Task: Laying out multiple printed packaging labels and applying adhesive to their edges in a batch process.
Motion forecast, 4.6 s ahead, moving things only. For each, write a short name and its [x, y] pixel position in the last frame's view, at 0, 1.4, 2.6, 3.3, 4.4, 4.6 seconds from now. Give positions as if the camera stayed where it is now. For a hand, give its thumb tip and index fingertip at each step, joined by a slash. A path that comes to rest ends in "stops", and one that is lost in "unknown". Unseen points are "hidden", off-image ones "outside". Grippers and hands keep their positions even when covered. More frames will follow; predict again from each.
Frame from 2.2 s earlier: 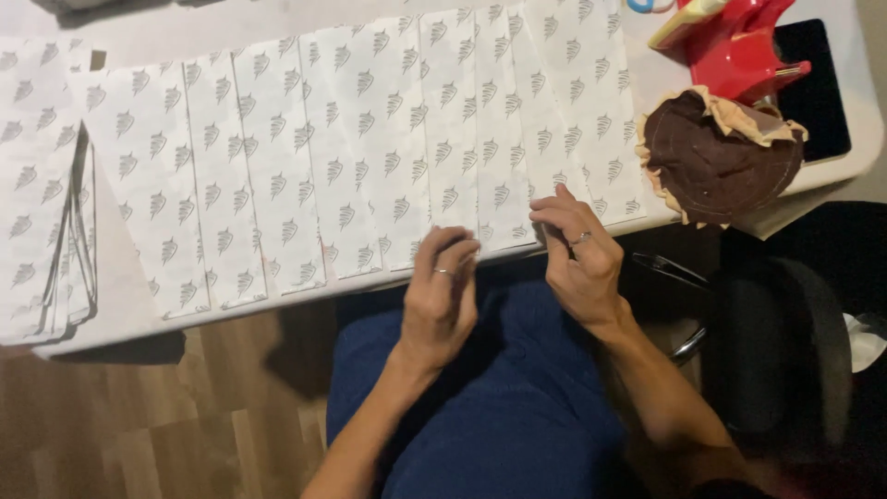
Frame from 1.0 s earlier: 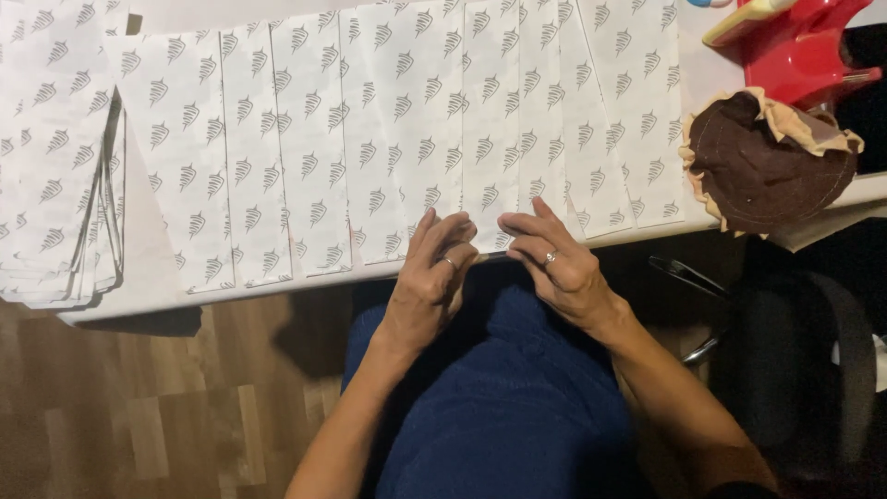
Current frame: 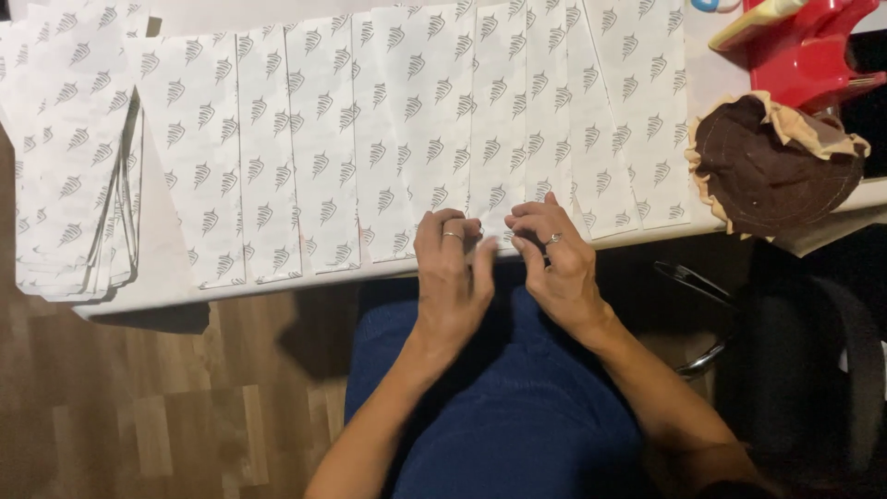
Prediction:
brown cloth with beige ruffled trim: [776, 166] [795, 179] [805, 172] [813, 164] [810, 153] [803, 155]
left hand: [485, 238]/[475, 236] [724, 208]/[765, 153] [737, 145]/[738, 146] [766, 158]/[747, 146] [773, 141]/[757, 156] [762, 162]/[751, 161]
right hand: [511, 234]/[513, 230] [789, 163]/[828, 194] [793, 193]/[814, 168] [800, 174]/[794, 187] [805, 151]/[790, 181] [784, 170]/[774, 172]

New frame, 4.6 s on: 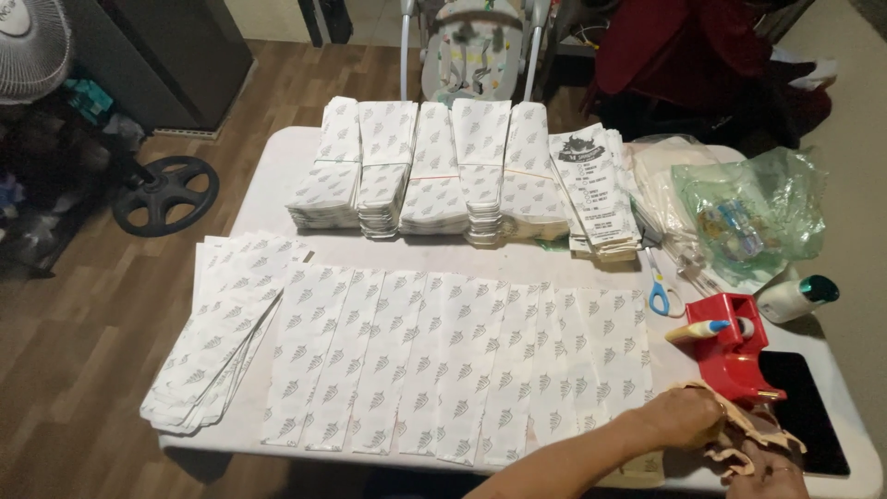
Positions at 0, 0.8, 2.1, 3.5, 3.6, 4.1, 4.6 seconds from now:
brown cloth with beige ruffled trim: [748, 430] [747, 427] [733, 440] stops
left hand: [714, 429]/[708, 425] [719, 435]/[705, 426] [445, 456]/[445, 440] [452, 442]/[445, 442] [447, 440]/[445, 438] [445, 442]/[448, 438] [412, 456]/[415, 450]
right hand: [742, 438]/[736, 437] [750, 453]/[752, 470] [464, 459]/[462, 436] [463, 445]/[474, 432] [470, 445]/[476, 433] [474, 447]/[475, 434] [468, 445]/[463, 430]

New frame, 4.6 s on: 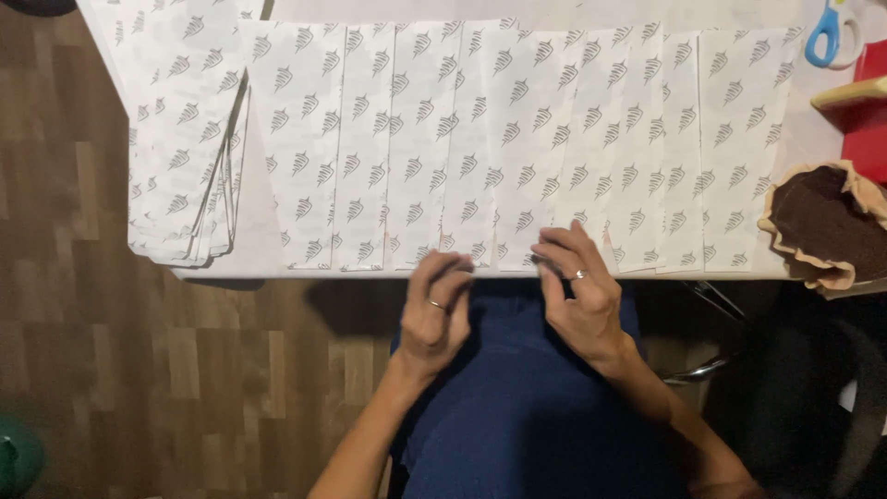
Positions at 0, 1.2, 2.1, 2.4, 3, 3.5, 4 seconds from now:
left hand: [468, 279]/[472, 274] [456, 265]/[449, 268] [455, 261]/[447, 251] [448, 263]/[446, 253] [440, 271]/[445, 265] [395, 280]/[390, 260] [381, 285]/[382, 277]
right hand: [534, 262]/[529, 247] [479, 264]/[489, 271] [481, 260]/[483, 250] [462, 264]/[479, 247] [478, 266]/[478, 253] [410, 278]/[412, 258] [419, 280]/[420, 273]

